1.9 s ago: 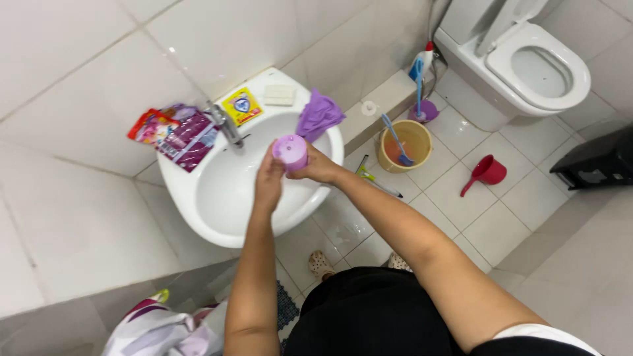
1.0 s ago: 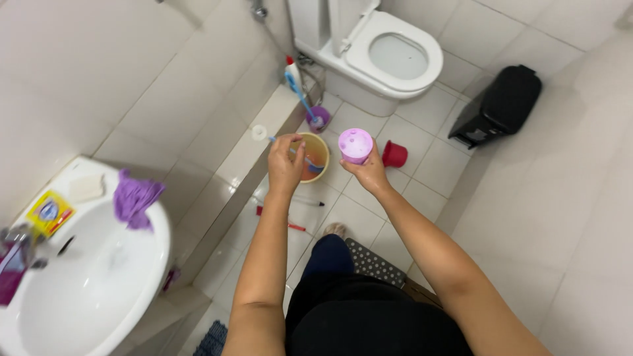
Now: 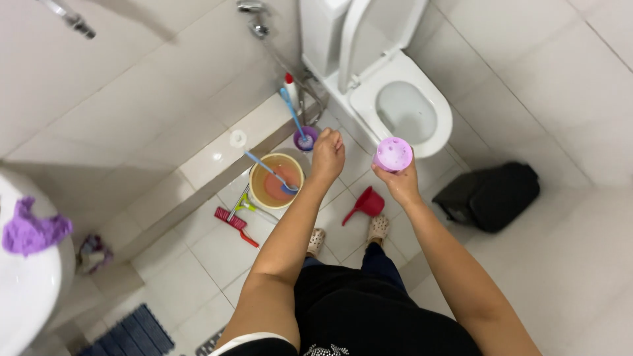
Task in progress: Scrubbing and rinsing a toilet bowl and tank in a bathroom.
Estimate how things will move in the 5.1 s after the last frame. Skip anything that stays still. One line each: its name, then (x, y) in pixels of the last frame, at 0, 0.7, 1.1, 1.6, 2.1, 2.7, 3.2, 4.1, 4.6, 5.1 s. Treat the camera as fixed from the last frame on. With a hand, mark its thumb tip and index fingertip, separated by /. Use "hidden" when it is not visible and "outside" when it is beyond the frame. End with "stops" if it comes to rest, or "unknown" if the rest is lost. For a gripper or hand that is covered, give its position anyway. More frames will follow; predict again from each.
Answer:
purple plastic cup: (394, 155) (362, 132) (347, 130) (341, 130) (338, 131) (318, 150) (292, 164) (309, 154) (377, 120) (421, 98)
light blue long-handled scrub brush with flat head: (271, 171) (271, 171) (271, 171) (271, 171) (271, 171) (271, 171) (271, 171) (277, 182) (345, 132) (390, 106)
left hand: (338, 143)/(335, 145) (334, 128)/(328, 137) (319, 132)/(316, 131) (309, 121)/(307, 120) (309, 132)/(308, 130) (298, 151)/(297, 152) (276, 167)/(276, 166) (274, 187)/(273, 189) (339, 149)/(336, 151) (387, 117)/(383, 114)
right hand: (373, 164)/(390, 144) (355, 146)/(358, 120) (336, 142)/(345, 120) (330, 138)/(339, 121) (331, 141)/(337, 122) (313, 158)/(318, 142) (289, 172)/(289, 157) (303, 164)/(306, 149) (367, 131)/(376, 113) (409, 108)/(421, 89)

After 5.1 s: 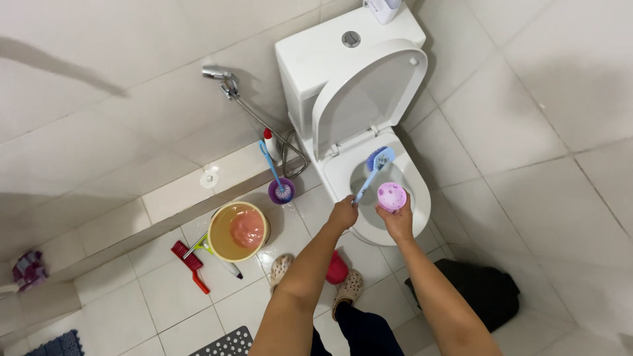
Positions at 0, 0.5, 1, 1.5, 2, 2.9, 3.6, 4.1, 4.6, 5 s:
purple plastic cup: (392, 197) (410, 172) (426, 152) (422, 148) (411, 118) (444, 103) (446, 90) (428, 77) (388, 60) (406, 65)
light blue long-handled scrub brush with flat head: (365, 186) (372, 161) (387, 146) (385, 142) (366, 128) (399, 109) (387, 100) (354, 113) (338, 99) (346, 105)
left hand: (356, 203)/(354, 197) (362, 179)/(361, 178) (384, 168)/(380, 165) (380, 164)/(376, 154) (357, 142)/(363, 132) (391, 127)/(389, 115) (379, 120)/(375, 115) (350, 133)/(344, 129) (331, 113)/(326, 107) (339, 121)/(335, 115)
right hand: (376, 205)/(394, 187) (395, 179)/(412, 164) (416, 162)/(426, 144) (413, 157)/(423, 140) (404, 128)/(415, 111) (430, 113)/(447, 100) (434, 104)/(447, 86) (418, 92)/(430, 68) (383, 77)/(394, 49) (391, 78)/(407, 55)

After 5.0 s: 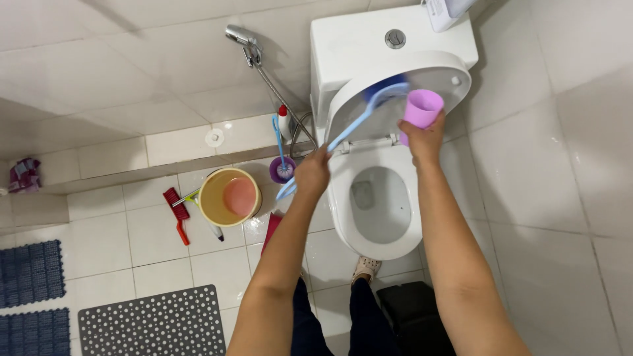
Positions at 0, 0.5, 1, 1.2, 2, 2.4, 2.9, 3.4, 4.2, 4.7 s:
purple plastic cup: (421, 112) (459, 121) (461, 129) (461, 129) (424, 179) (430, 197) (452, 227) (472, 265) (380, 312) (362, 251)
light blue long-handled scrub brush with flat head: (341, 137) (371, 134) (365, 145) (387, 136) (382, 150) (371, 165) (396, 204) (402, 218) (331, 279) (313, 235)
left hand: (329, 152)/(327, 143) (354, 153)/(353, 143) (355, 154)/(355, 145) (376, 149)/(376, 139) (375, 156)/(373, 158) (362, 175)/(362, 171) (385, 210)/(385, 208) (393, 229)/(391, 223) (317, 289)/(320, 282) (301, 245)/(303, 236)
right hand: (399, 121)/(427, 100) (436, 132)/(463, 113) (441, 140)/(465, 122) (442, 140)/(467, 122) (406, 183)/(429, 172) (413, 197)/(438, 189) (440, 233)/(468, 223) (456, 270)/(486, 265) (370, 322)/(395, 313) (354, 265)/(374, 248)

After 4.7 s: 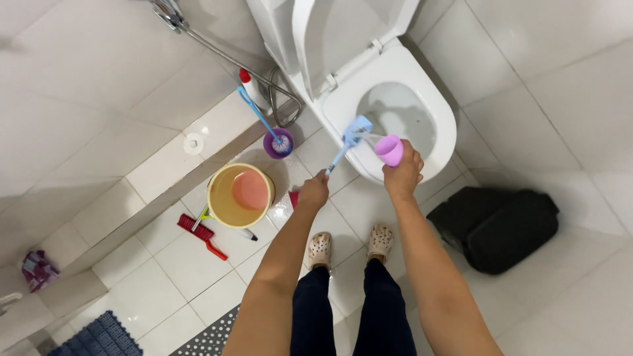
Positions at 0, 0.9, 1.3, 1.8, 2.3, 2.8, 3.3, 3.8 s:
purple plastic cup: (390, 150) (399, 0) outside outside (490, 104) (452, 175) (440, 181) (446, 170)
light blue long-handled scrub brush with flat head: (334, 162) (321, 98) (277, 61) outside (383, 88) (384, 148) (393, 155) (384, 151)
white toilet lid: (351, 35) (351, 35) (352, 20) (359, 28) (412, 89) (397, 119) stops
left hand: (326, 176)/(325, 169) (316, 123)/(310, 120) (298, 98)/(294, 104) (316, 27)/(310, 33) (401, 117)/(394, 119) (400, 171)/(398, 165) (406, 173)/(395, 167) (385, 177)/(378, 165)
right hand: (387, 169)/(401, 142) (383, 24)/outside outside (361, 13)/outside (464, 113)/(478, 92) (439, 173)/(456, 164) (430, 178)/(443, 170) (431, 175)/(446, 163)

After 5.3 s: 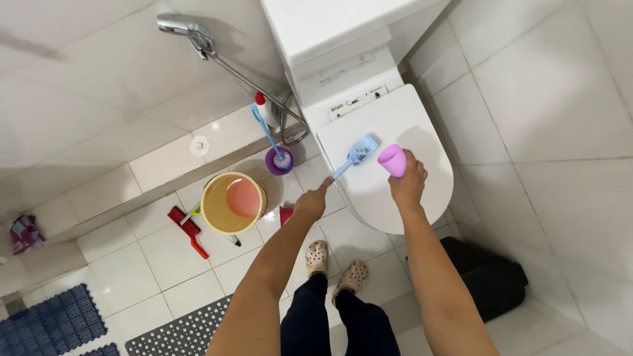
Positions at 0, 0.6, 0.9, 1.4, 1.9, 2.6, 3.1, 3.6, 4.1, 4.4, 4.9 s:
purple plastic cup: (393, 160) (391, 182) (414, 199) (446, 212) (487, 178) (528, 154) (509, 183) (440, 233) (392, 249) (382, 227) (405, 176)
light blue long-handled scrub brush with flat head: (338, 173) (324, 183) (352, 210) (389, 198) (421, 162) (447, 122) (454, 164) (369, 197) (338, 228) (326, 193) (329, 149)
left hand: (317, 192)/(323, 172) (316, 212)/(319, 192) (336, 231)/(339, 213) (369, 223)/(378, 204) (408, 188)/(417, 171) (434, 134)/(434, 119) (441, 177)/(446, 164) (357, 217)/(363, 198) (314, 246)/(329, 226) (310, 209)/(314, 187) (329, 171)/(325, 154)
right hand: (394, 178)/(403, 150) (395, 202)/(403, 173) (414, 220)/(428, 192) (446, 230)/(463, 206) (489, 197)/(503, 169) (514, 166)/(537, 153) (488, 188)/(513, 183) (420, 237)/(444, 230) (370, 252)/(395, 243) (362, 233)/(388, 224) (388, 187)/(410, 174)

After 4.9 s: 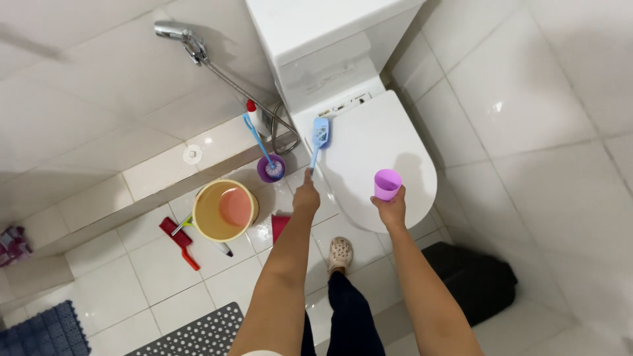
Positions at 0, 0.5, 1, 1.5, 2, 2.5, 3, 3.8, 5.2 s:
purple plastic cup: (387, 185) (395, 148) (401, 138) (366, 150) (227, 210) (100, 334) (73, 285) (103, 137) (124, 121)
light blue long-handled scrub brush with flat head: (313, 162) (353, 127) (363, 115) (294, 158) (181, 251) (104, 316) (84, 266) (89, 151) (128, 131)
left hand: (314, 184)/(309, 168) (349, 146)/(347, 132) (363, 133)/(359, 121) (297, 176)/(289, 164) (195, 256)/(189, 242) (109, 327)/(111, 305) (90, 275)/(94, 259) (91, 158)/(100, 146) (124, 121)/(123, 121)
right hand: (371, 196)/(391, 183) (382, 162)/(398, 145) (387, 152)/(403, 137) (354, 166)/(369, 148) (226, 237)/(227, 202) outside/(98, 330) (66, 317)/(73, 293) (92, 157)/(102, 134) (118, 139)/(123, 118)

